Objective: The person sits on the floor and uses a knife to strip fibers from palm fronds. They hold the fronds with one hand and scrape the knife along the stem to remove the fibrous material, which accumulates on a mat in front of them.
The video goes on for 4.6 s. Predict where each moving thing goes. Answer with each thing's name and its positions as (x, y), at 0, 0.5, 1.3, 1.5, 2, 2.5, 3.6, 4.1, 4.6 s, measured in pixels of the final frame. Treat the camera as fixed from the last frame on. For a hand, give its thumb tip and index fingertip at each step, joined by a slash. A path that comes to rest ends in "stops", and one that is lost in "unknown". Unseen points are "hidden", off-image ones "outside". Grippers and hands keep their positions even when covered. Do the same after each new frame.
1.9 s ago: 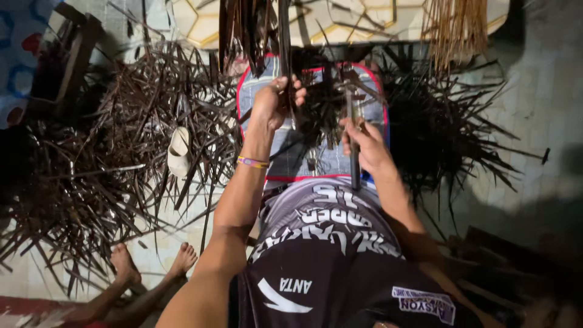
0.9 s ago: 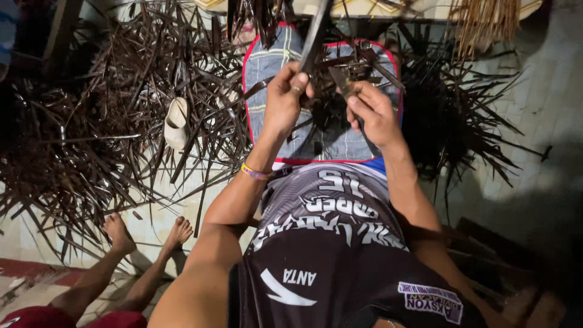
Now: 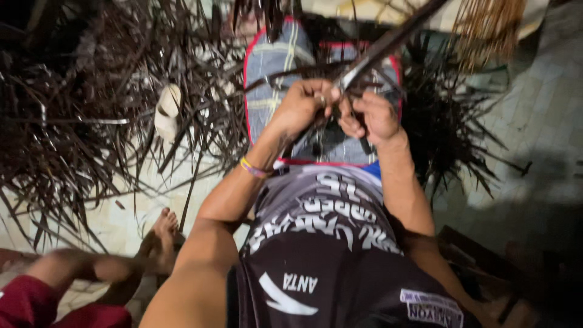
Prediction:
black-handled knife: (355, 120) (355, 120) (350, 118) (353, 117) (355, 115) (344, 105) (344, 106) (343, 106) (343, 100)
dark palm leaf with thin midrib: (383, 47) (402, 41) (400, 47) (411, 51) (420, 54) (378, 45) (346, 44) (361, 48) (363, 47)
left hand: (339, 93)/(335, 102) (337, 98)/(333, 106) (338, 105)/(337, 111) (340, 108)/(340, 113) (342, 95)/(344, 102) (325, 86)/(329, 91) (315, 83)/(325, 76) (321, 86)/(329, 82) (322, 84)/(332, 79)
right hand: (353, 102)/(344, 113) (349, 104)/(343, 116) (341, 97)/(334, 98) (346, 99)/(338, 86) (349, 103)/(341, 82) (340, 90)/(333, 82) (347, 102)/(344, 105) (341, 97)/(339, 102) (344, 93)/(345, 83)

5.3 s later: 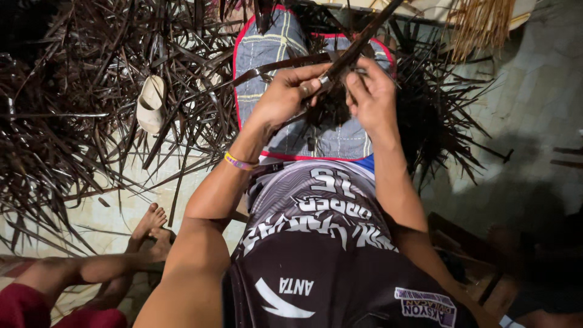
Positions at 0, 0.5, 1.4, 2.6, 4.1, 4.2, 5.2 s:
black-handled knife: (351, 91) (337, 92) (353, 98) (376, 96) (365, 106) (367, 122) (364, 107)
dark palm leaf with thin midrib: (357, 47) (359, 46) (349, 65) (324, 78) (317, 43) (348, 76) (339, 58)
left hand: (321, 84)/(335, 67) (324, 64)/(328, 65) (302, 91)/(290, 65) (266, 89)/(274, 86) (267, 56)/(286, 33) (316, 82)/(334, 67) (296, 87)/(301, 69)
right hand: (348, 75)/(349, 67) (338, 76)/(341, 62) (347, 80)/(357, 80) (378, 78)/(384, 80) (354, 95)/(348, 79) (363, 88)/(368, 81) (350, 85)/(351, 85)

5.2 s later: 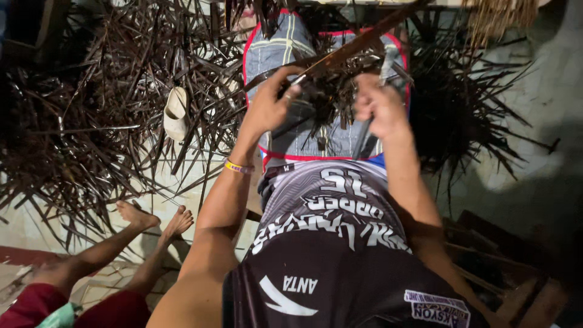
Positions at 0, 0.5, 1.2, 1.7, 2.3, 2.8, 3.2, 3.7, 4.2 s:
black-handled knife: (374, 102) (345, 118) (352, 113) (356, 120) (353, 123) (369, 108) (373, 110) (354, 115) (351, 109)
dark palm leaf with thin midrib: (342, 55) (361, 61) (366, 67) (353, 76) (387, 82) (375, 73) (372, 75) (372, 77) (360, 78)
left hand: (300, 87)/(305, 69) (316, 85)/(327, 73) (318, 101)/(330, 86) (316, 98)/(327, 88) (303, 108)/(322, 88) (301, 112)/(324, 96) (304, 108)/(313, 98) (317, 93)/(321, 99) (315, 98)/(320, 109)
right hand: (358, 80)/(359, 81) (335, 97)/(330, 98) (339, 96)/(338, 94) (344, 106)/(336, 77) (345, 104)/(332, 79) (366, 91)/(354, 67) (370, 87)/(357, 71) (349, 93)/(346, 100) (346, 96)/(334, 90)

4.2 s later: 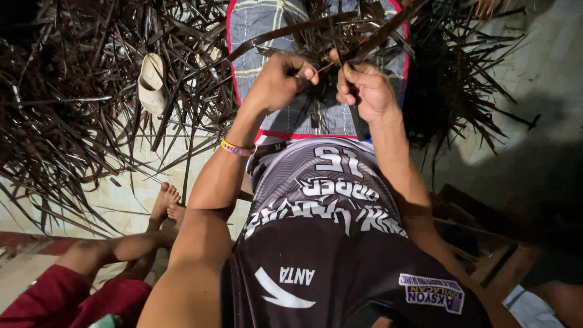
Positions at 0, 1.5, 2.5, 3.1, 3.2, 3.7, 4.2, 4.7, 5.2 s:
black-handled knife: (349, 84) (369, 83) (402, 73) (365, 90) (360, 94) (346, 99) (399, 74) (333, 94) (360, 96)
dark palm leaf with thin midrib: (360, 49) (324, 59) (286, 64) (270, 31) (274, 22) (312, 57) (328, 52) (318, 64) (333, 59)
left hand: (311, 71)/(316, 84) (294, 67)/(302, 74) (208, 62)/(215, 65) (208, 73)/(213, 75) (220, 55)/(225, 65) (293, 69)/(292, 82) (285, 76)/(288, 81) (307, 64)/(310, 70) (301, 72)/(312, 73)
right hand: (343, 70)/(331, 62) (371, 56)/(364, 36) (421, 38)/(420, 31) (360, 68)/(362, 70) (353, 71)/(356, 73) (340, 82)/(334, 52) (417, 43)/(416, 21) (323, 82)/(318, 55) (355, 68)/(347, 45)

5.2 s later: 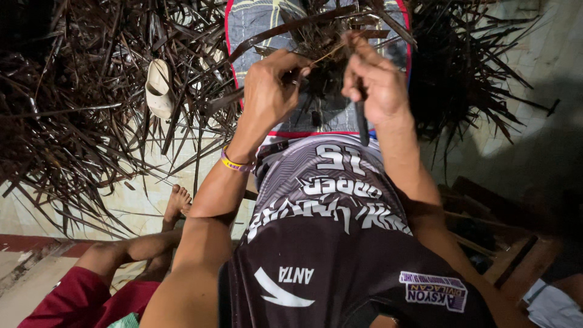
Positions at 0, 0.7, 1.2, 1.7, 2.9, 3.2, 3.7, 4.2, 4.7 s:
black-handled knife: (358, 91) (396, 69) (395, 69) (374, 75) (386, 82) (366, 76) (375, 78) (374, 78) (361, 90)
dark palm leaf with thin midrib: (328, 55) (315, 50) (332, 46) (326, 47) (319, 56) (319, 55) (309, 75) (352, 48) (339, 56)
left hand: (296, 70)/(307, 70) (259, 70)/(266, 70) (293, 56)/(297, 63) (281, 57)/(280, 61) (253, 66)/(252, 73) (255, 66)/(255, 73) (257, 69)/(257, 73) (340, 52)/(343, 57) (333, 61)/(336, 58)
right hand: (351, 62)/(342, 39) (405, 30)/(402, 9) (406, 34)/(405, 14) (373, 50)/(369, 30) (391, 47)/(385, 24) (365, 54)/(361, 33) (377, 55)/(377, 43) (373, 55)/(365, 36) (350, 72)/(347, 43)

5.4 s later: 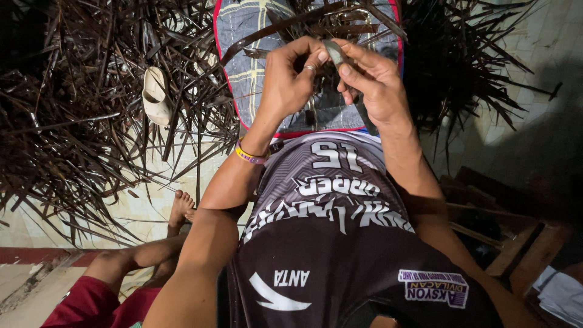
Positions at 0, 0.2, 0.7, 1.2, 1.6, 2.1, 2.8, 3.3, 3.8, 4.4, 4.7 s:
black-handled knife: (352, 86) (352, 86) (353, 91) (360, 85) (360, 85) (364, 83) (399, 71) (406, 71) (381, 86) (414, 70) (415, 68)
dark palm leaf with thin midrib: (328, 53) (329, 54) (327, 58) (335, 56) (336, 57) (337, 56) (331, 53) (310, 54) (336, 57) (291, 50) (201, 30)
left hand: (323, 52)/(321, 66) (323, 55)/(325, 63) (319, 56)/(326, 60) (322, 61)/(328, 65) (320, 63)/(325, 67) (317, 68)/(324, 70) (291, 70)/(294, 70) (264, 60)/(270, 57) (350, 62)/(342, 44) (246, 50)/(256, 45) (189, 48)/(192, 26)
right hand: (339, 70)/(333, 44) (341, 68)/(337, 43) (339, 74)/(334, 48) (349, 66)/(348, 40) (352, 66)/(348, 40) (358, 62)/(354, 39) (409, 36)/(411, 7) (421, 40)/(421, 36) (381, 57)/(373, 62) (418, 44)/(416, 45) (424, 41)/(417, 36)

